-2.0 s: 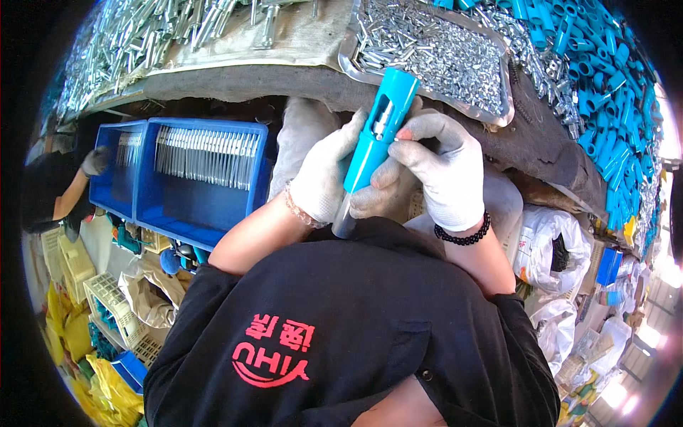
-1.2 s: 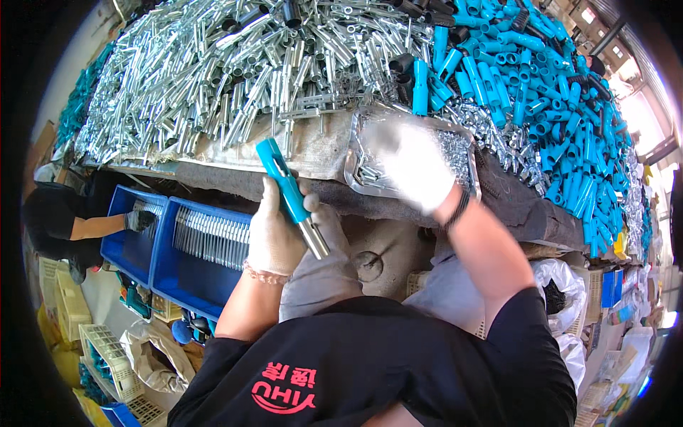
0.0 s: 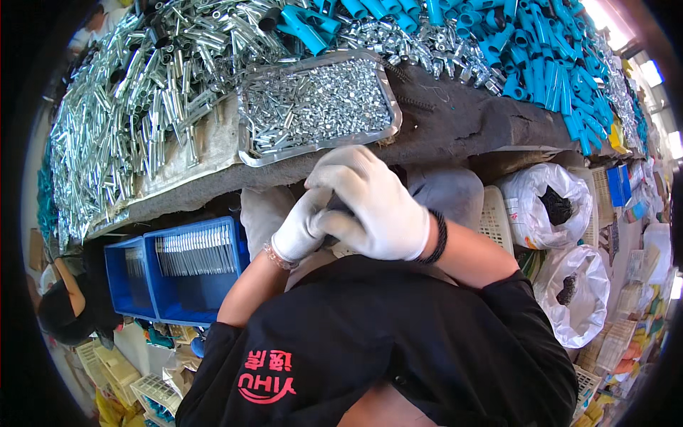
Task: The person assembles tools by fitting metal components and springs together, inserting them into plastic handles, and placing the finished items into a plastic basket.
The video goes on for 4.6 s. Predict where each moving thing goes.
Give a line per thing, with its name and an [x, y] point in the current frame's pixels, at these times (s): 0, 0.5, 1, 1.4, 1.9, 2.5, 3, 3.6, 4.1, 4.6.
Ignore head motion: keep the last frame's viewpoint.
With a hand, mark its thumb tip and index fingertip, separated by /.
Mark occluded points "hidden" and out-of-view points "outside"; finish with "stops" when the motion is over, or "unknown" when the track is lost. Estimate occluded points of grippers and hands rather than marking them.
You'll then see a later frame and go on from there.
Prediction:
teal barrel housing with metal tube: [333, 204] [343, 179] [336, 215] [301, 195] [277, 199] [279, 235] [301, 264] [302, 238] [301, 249] [300, 286]
black grip sleeve: [339, 203] [347, 174] [342, 210] [305, 190] [280, 194] [298, 219] [323, 257] [323, 223] [328, 237] [329, 267]
metal coil spring: hidden [385, 153] [379, 192] [323, 164] [291, 171] [328, 198] hidden hidden hidden hidden
teal pistol-grip handle: hidden hidden outside outside outside [366, 174] [374, 239] [393, 196] [393, 230] [367, 231]
left hand: [342, 209]/[352, 179] [340, 194]/[338, 174] [350, 240]/[345, 193] [310, 213]/[305, 184] [284, 211]/[279, 191] [308, 247]/[291, 204] [313, 277]/[333, 274] [327, 251]/[313, 213] [330, 262]/[317, 220] [316, 263]/[337, 287]
right hand: [333, 209]/[325, 179] [420, 152]/[414, 137] [379, 201]/[384, 194] outside outside [363, 177]/[360, 158] [392, 234]/[368, 224] [395, 209]/[396, 155] [399, 241]/[394, 211] [373, 243]/[360, 245]

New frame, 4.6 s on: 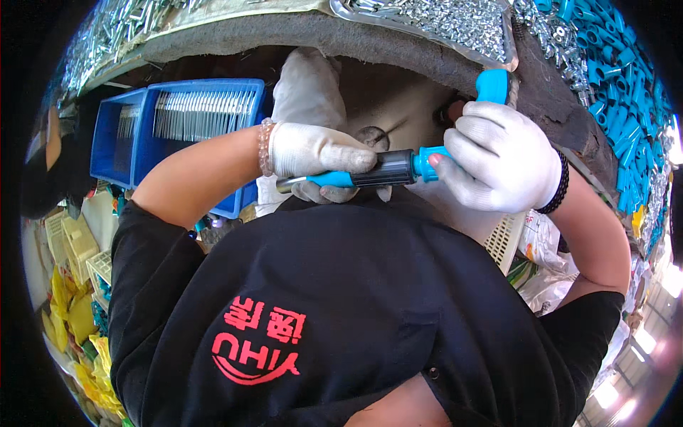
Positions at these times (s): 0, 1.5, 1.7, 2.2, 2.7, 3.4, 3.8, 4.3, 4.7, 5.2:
teal barrel housing with metal tube: [336, 178] [332, 131] [356, 128] [310, 119] [299, 93] [330, 107] [332, 108] [334, 110] [334, 108] [400, 139]
black grip sleeve: [384, 169] [339, 126] [362, 123] [272, 63] [251, 94] [269, 100] [275, 99] [278, 102] [280, 98] [370, 133]
teal pistol-grip handle: [470, 144] [441, 85] [485, 93] outside [216, 98] [221, 92] [231, 89] [236, 91] [242, 87] [265, 139]
small metal nozzle tip: hidden hidden hidden hidden [528, 48] [425, 130] [431, 131] [423, 131] [427, 135] [423, 146]
left hand: [381, 155]/[376, 198] [376, 166]/[389, 147] [387, 154]/[404, 143] [308, 93]/[327, 79] [299, 86]/[317, 75] [347, 114]/[373, 100] [349, 111]/[369, 101] [350, 113]/[366, 100] [351, 112]/[365, 99] [416, 155]/[424, 141]
right hand: [451, 164]/[445, 158] [546, 157]/[531, 116] [564, 209]/[561, 177] [588, 70]/[595, 76] [535, 63]/[528, 41] [421, 142]/[423, 128] [419, 138]/[421, 122] [430, 129]/[432, 125] [430, 131]/[433, 113] [431, 121]/[411, 144]

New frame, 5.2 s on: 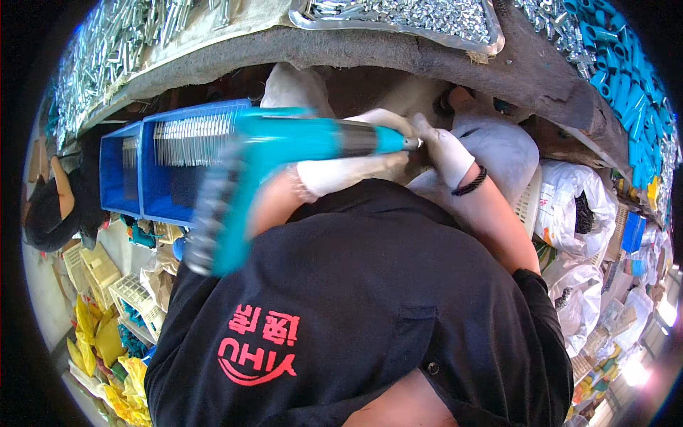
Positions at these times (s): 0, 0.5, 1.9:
black grip sleeve: [356, 139] [412, 132] hidden
teal pistol-grip handle: [251, 165] [449, 132] hidden
small metal nozzle tip: [414, 143] [373, 140] hidden
left hand: [403, 157]/[410, 140] [382, 103]/[376, 81] [376, 142]/[374, 140]
right hand: [420, 114]/[405, 141] [445, 132]/[448, 129] [396, 141]/[399, 139]

